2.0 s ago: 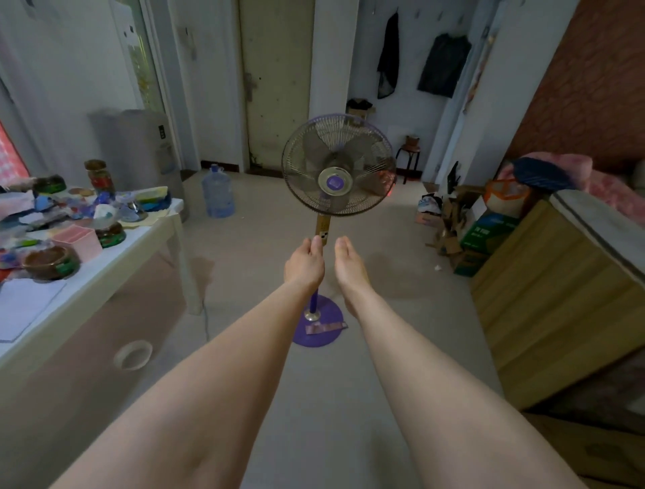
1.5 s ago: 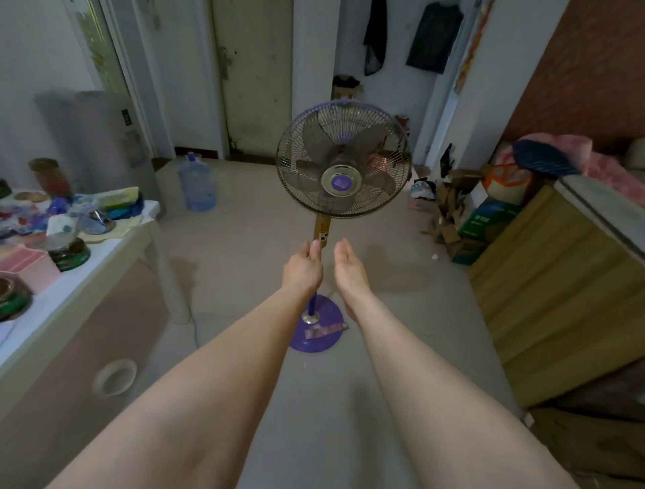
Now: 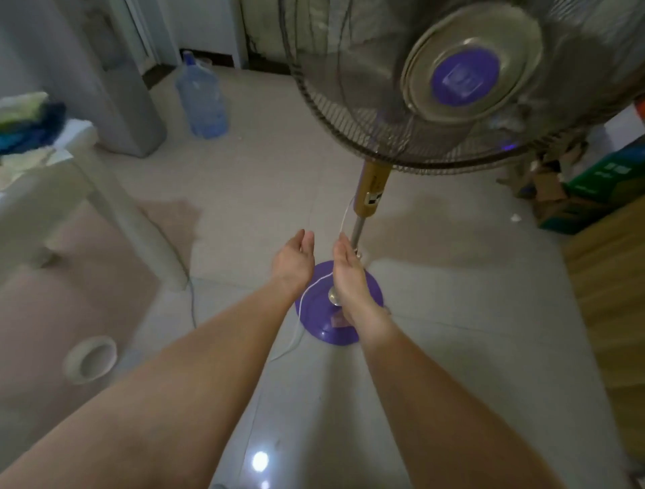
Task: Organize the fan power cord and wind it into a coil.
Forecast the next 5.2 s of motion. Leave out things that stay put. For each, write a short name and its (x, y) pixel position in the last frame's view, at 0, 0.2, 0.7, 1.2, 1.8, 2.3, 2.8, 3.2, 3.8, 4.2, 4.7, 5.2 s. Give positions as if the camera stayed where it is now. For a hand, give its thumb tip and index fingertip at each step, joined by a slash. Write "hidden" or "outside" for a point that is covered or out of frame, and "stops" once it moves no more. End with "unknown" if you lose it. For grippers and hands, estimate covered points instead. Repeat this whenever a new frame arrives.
left hand: (307, 234)/(300, 231) (302, 256)/(296, 251) (293, 301)/(289, 294) (289, 319)/(285, 312) (295, 325)/(300, 326) (291, 304)/(300, 304) (272, 294)/(282, 317) (291, 304)/(301, 317) (298, 316)/(288, 309) (288, 306)/(291, 311) (263, 299)/(272, 313) (288, 306)/(285, 314)
right hand: (340, 240)/(341, 233) (324, 262)/(327, 252) (308, 302)/(312, 290) (308, 315)/(310, 305) (298, 322)/(300, 310) (296, 322)/(301, 304) (302, 314)/(288, 325) (304, 319)/(298, 311) (313, 323)/(301, 323) (313, 314)/(310, 301) (294, 314)/(282, 323) (304, 311)/(302, 316)

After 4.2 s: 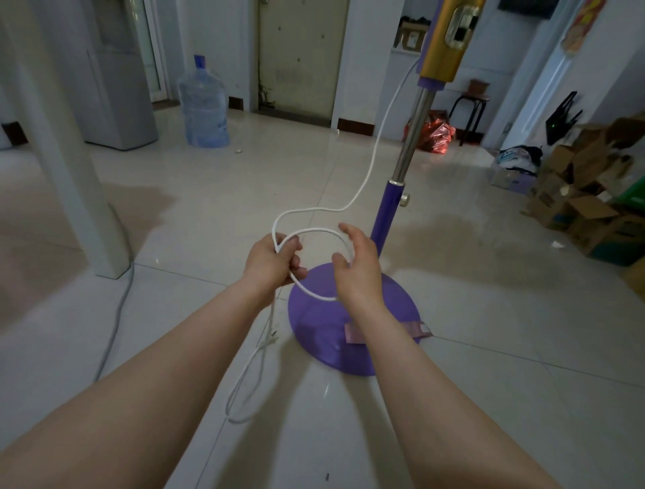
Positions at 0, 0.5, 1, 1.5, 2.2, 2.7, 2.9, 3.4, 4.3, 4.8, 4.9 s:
white fan power cord: (310, 262) (284, 238) (303, 265) (309, 273) (304, 256) (286, 239) (296, 255) (309, 282) (265, 236) (284, 225) (288, 221)
left hand: (291, 241)/(296, 248) (246, 206)/(261, 232) (294, 229)/(286, 248) (301, 271)/(288, 213) (285, 225)/(283, 238) (251, 215)/(262, 226) (269, 223)/(270, 232) (302, 259)/(306, 260) (279, 227)/(289, 239) (308, 268)/(318, 259) (304, 267)/(310, 257)
right hand: (340, 255)/(336, 229) (303, 250)/(276, 282) (321, 254)/(316, 266) (303, 263)/(303, 270) (313, 259)/(343, 235) (303, 248)/(267, 298) (314, 257)/(306, 264) (310, 256)/(322, 263) (310, 216)/(312, 208) (299, 222)/(297, 224) (299, 216)/(300, 218)

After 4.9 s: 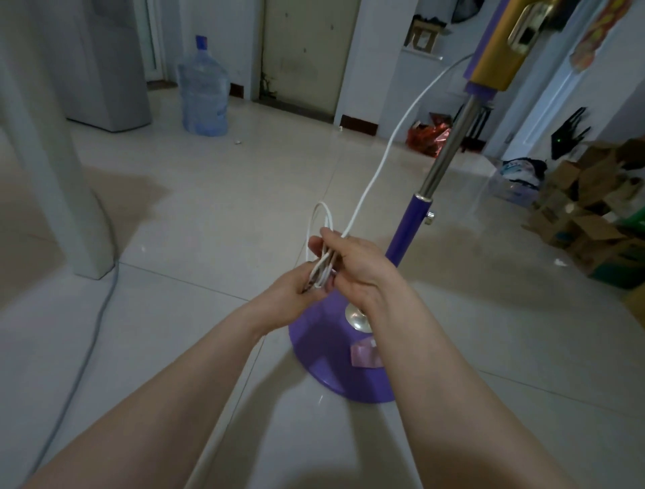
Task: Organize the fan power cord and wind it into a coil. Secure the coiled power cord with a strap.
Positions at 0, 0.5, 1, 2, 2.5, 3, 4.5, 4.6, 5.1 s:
white fan power cord: (322, 254) (360, 207) (401, 176) (414, 146) (411, 164) (395, 196) (380, 254) stops
pink satin strap: (367, 353) (367, 353) (367, 353) (367, 353) (367, 353) (367, 353) (367, 353) (367, 353) (391, 360)
left hand: (320, 293)/(331, 283) (372, 165)/(371, 195) (389, 102)/(395, 153) (444, 120)/(423, 125) (462, 119)/(446, 124) (431, 155)/(425, 158) (414, 230)/(411, 229) stops
right hand: (320, 234)/(322, 238) (349, 232)/(346, 200) (373, 225)/(369, 195) (439, 156)/(441, 132) (448, 153)/(437, 140) (420, 175)/(411, 166) (368, 314)/(364, 311) (364, 326)/(358, 320) (357, 346)/(357, 343)

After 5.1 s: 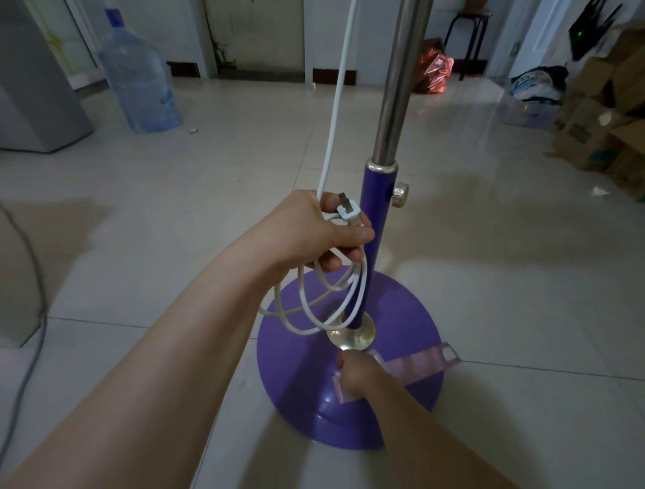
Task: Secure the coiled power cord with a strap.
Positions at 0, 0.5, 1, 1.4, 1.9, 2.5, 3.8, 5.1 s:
white fan power cord: (319, 282) (303, 269) (287, 191) (285, 125) (257, 29) (236, 31) (248, 50) outside
pink satin strap: (398, 370) (343, 346) hidden (350, 127) (312, 11) hidden hidden outside
left hand: (370, 230)/(366, 228) (346, 198)/(346, 202) (310, 56)/(314, 59) (278, 89)/(269, 74) (220, 28)/outside outside outside (286, 93)/outside
right hand: (342, 379)/(344, 369) (326, 284)/(325, 277) (299, 67)/(300, 117) outside/(314, 49) outside outside outside outside

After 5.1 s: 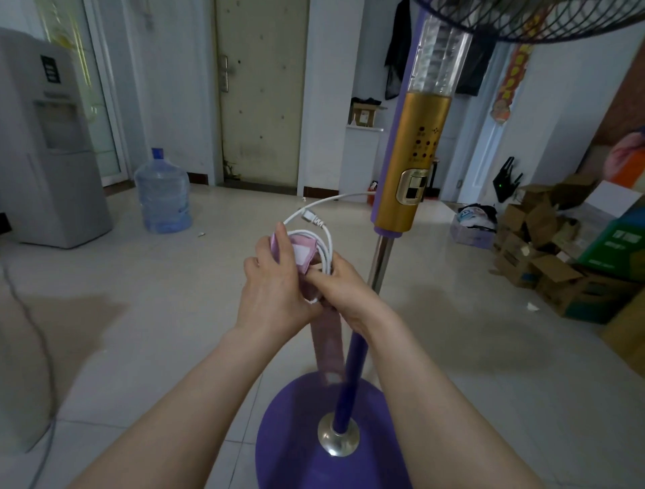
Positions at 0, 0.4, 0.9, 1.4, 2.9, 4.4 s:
white fan power cord: (317, 260) (315, 264) (311, 263) (304, 256) (301, 278) (300, 289)
pink satin strap: (317, 308) (317, 309) (324, 299) (317, 294) (298, 269) (308, 284)
left hand: (322, 300)/(280, 221) (323, 303)/(282, 224) (311, 300)/(276, 217) (299, 292)/(271, 230) (308, 299)/(288, 261) (308, 309)/(291, 263)
right hand: (296, 263)/(291, 255) (309, 300)/(298, 289) (322, 285)/(313, 289) (303, 293)/(309, 305) (346, 275)/(343, 265) (320, 291)/(323, 285)

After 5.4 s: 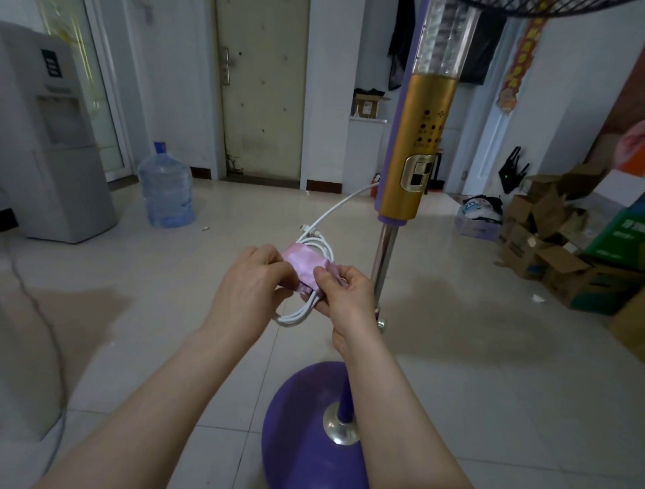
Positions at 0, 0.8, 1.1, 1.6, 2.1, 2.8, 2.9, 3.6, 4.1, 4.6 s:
white fan power cord: (305, 280) (306, 285) (315, 289) (332, 294) (323, 293) (322, 287) (323, 287) (326, 289) (326, 292) (335, 301)
pink satin strap: (307, 266) (308, 269) (315, 275) (333, 280) (325, 282) (326, 275) (330, 275) (331, 276) (338, 280) (341, 280)
left hand: (289, 295)/(292, 284) (267, 246)/(271, 244) (299, 263)/(300, 257) (330, 282)/(324, 272) (313, 268)/(321, 274) (310, 260)/(320, 261) (313, 258)/(323, 258) (326, 280)/(329, 267) (320, 279)/(323, 270) (345, 289)/(345, 273)
right hand: (315, 270)/(321, 271) (325, 275)/(328, 274) (324, 277)/(336, 276) (334, 286)/(344, 283) (332, 281)/(343, 281) (325, 291)/(330, 301) (340, 284)/(343, 289) (362, 267)/(384, 263) (389, 277)/(383, 286) (345, 291)/(356, 288)

